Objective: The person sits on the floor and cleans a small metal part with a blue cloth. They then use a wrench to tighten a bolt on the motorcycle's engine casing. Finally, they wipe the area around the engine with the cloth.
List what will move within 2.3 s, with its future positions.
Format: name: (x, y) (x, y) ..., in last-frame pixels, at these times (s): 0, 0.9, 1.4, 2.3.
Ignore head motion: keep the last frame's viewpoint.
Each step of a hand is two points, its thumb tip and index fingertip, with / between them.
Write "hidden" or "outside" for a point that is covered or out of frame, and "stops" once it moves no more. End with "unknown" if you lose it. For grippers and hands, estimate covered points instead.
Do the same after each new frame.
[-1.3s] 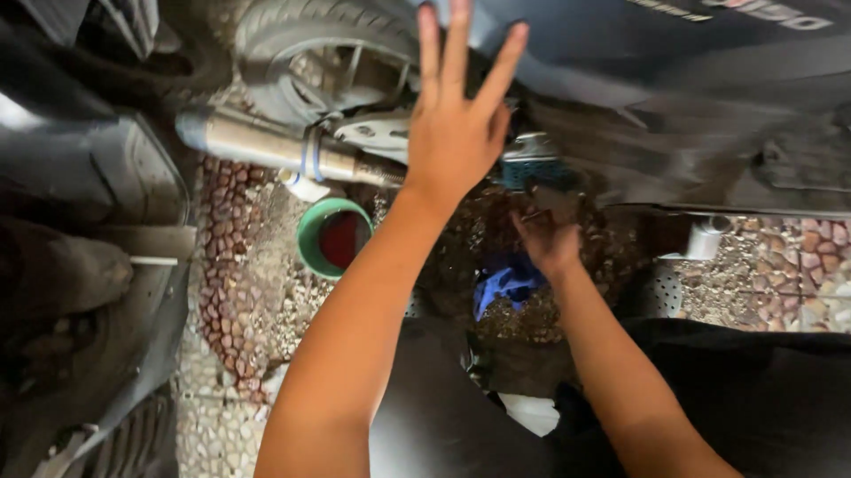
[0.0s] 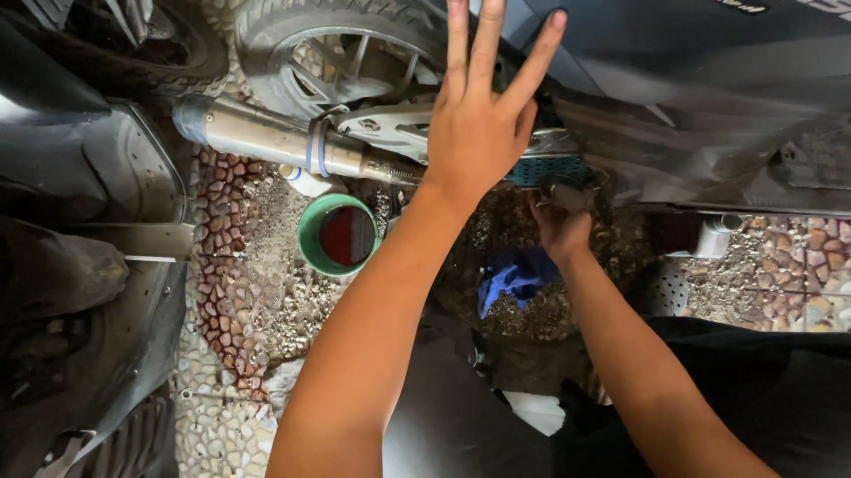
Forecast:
metal wrench: (545, 204) (606, 226) (552, 211) hidden
right hand: (565, 194)/(560, 184) (595, 227)/(614, 211) (567, 207)/(566, 204) (606, 222)/(627, 204)

